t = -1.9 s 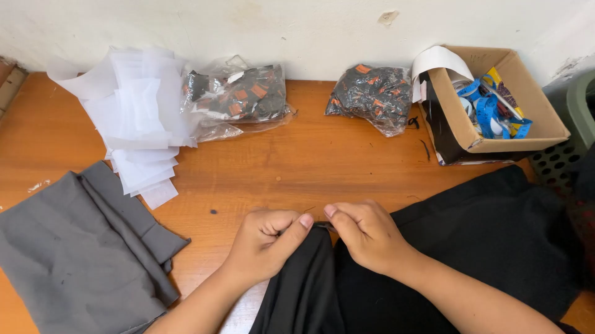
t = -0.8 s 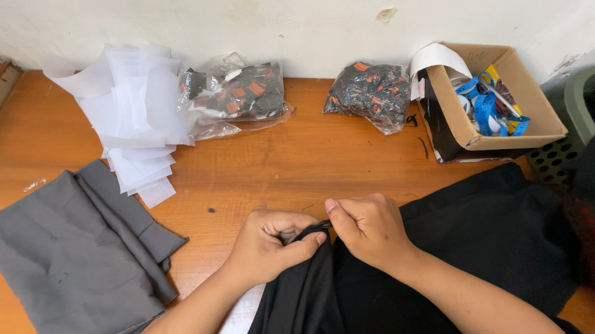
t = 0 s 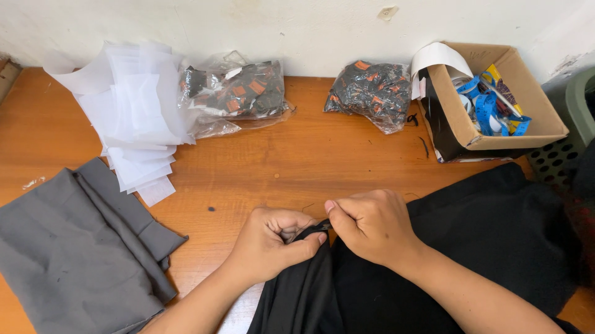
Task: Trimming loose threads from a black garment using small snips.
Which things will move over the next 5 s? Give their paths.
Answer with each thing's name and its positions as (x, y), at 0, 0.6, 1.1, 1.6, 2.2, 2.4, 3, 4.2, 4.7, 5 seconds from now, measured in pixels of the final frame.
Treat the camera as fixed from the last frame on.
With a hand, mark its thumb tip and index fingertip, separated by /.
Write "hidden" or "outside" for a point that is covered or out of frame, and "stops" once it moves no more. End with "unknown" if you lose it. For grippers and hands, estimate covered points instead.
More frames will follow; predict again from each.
left hand: (322, 237)/(310, 252) (323, 240)/(305, 253) (320, 227)/(317, 236) (321, 229)/(315, 238) (321, 230)/(319, 235) (321, 227)/(316, 236) (322, 229)/(322, 235) (326, 234)/(320, 247) (324, 233)/(316, 247) (325, 232)/(295, 250)

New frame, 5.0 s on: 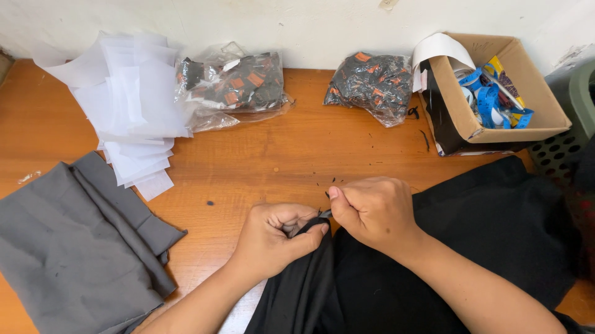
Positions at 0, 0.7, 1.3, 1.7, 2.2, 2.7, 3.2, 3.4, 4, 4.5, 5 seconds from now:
left hand: (324, 226)/(294, 244) (322, 227)/(306, 244) (327, 231)/(289, 241) (327, 234)/(309, 248) (328, 233)/(291, 243) (327, 232)/(303, 245) (326, 233)/(305, 245) (328, 233)/(301, 245) (326, 235)/(318, 241) stops
right hand: (338, 189)/(361, 217) (334, 190)/(359, 219) (331, 194)/(358, 220) (335, 197)/(362, 220) (334, 193)/(366, 214) (334, 196)/(360, 219) (332, 194)/(364, 218) (329, 197)/(359, 221) stops

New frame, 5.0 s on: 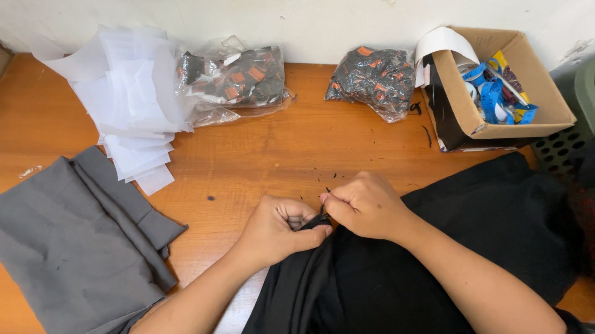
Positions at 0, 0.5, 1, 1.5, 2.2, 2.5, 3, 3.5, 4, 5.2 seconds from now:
small black thread snips: (327, 215) (325, 221) (327, 221) (327, 219) (327, 220) (324, 222) (322, 221) (346, 189) stops
left hand: (326, 230)/(317, 236) (324, 231)/(317, 237) (324, 231)/(317, 237) (325, 231)/(316, 237) (324, 231)/(317, 237) (324, 229)/(317, 235) (324, 229)/(316, 236) (322, 213)/(317, 229) (308, 195)/(300, 222) (293, 179)/(301, 214)
right hand: (325, 193)/(356, 220) (323, 194)/(359, 221) (327, 196)/(361, 221) (326, 193)/(359, 218) (329, 192)/(361, 218) (326, 192)/(359, 221) (322, 194)/(356, 221) (335, 218)/(341, 199) (321, 231)/(343, 202) (317, 228)/(348, 207)

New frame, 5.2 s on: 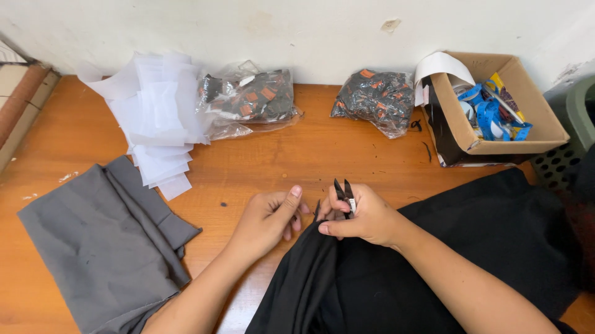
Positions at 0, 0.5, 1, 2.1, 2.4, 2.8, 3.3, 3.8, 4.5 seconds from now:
black garment: (353, 283) (348, 298) (349, 304) (357, 261) (356, 268) (354, 262) (352, 266) (350, 269) (356, 268)
small black thread snips: (347, 199) (341, 210) (347, 223) (389, 186) (392, 191) (391, 201) (390, 201) (384, 225) (400, 198)
right hand: (320, 232)/(348, 212) (313, 249)/(342, 224) (324, 241)/(353, 231) (358, 205)/(388, 196) (358, 212)/(392, 204) (355, 211)/(388, 214) (350, 222)/(388, 211) (343, 224)/(383, 235) (416, 173)/(392, 205)

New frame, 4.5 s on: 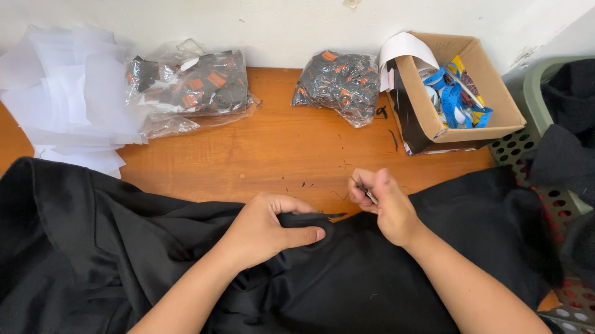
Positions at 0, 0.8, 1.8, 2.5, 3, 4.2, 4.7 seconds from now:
small black thread snips: (368, 194) (331, 211) (328, 216) (327, 219) (324, 219) (329, 216) (328, 216)
right hand: (384, 167)/(360, 200) (336, 190)/(359, 226) (333, 190)/(353, 231) (330, 194)/(350, 232) (328, 194)/(351, 231) (334, 193)/(352, 229) (334, 194)/(350, 230)

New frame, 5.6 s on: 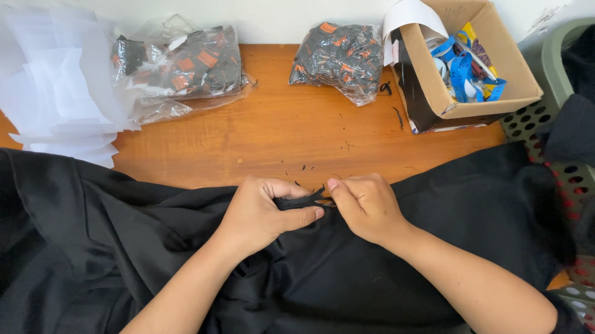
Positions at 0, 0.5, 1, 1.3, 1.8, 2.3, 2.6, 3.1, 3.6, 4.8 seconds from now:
small black thread snips: (330, 202) (326, 204) (327, 206) (330, 202) (323, 207) (334, 194) (343, 182) (354, 189) (352, 191) (338, 197)
left hand: (321, 212)/(319, 200) (321, 215)/(320, 205) (321, 215)/(316, 209) (319, 213)/(312, 207) (321, 217)/(316, 212) (311, 210)/(318, 197) (308, 203)/(315, 192) (294, 221)/(292, 207) (301, 209)/(311, 196) (306, 200)/(307, 187)
right hand: (333, 178)/(355, 216) (332, 176)/(355, 214) (330, 179)/(355, 217) (334, 175)/(362, 212) (325, 179)/(353, 217) (341, 168)/(367, 204) (350, 185)/(336, 185) (323, 192)/(324, 192) (321, 194)/(324, 194) (341, 167)/(366, 208)

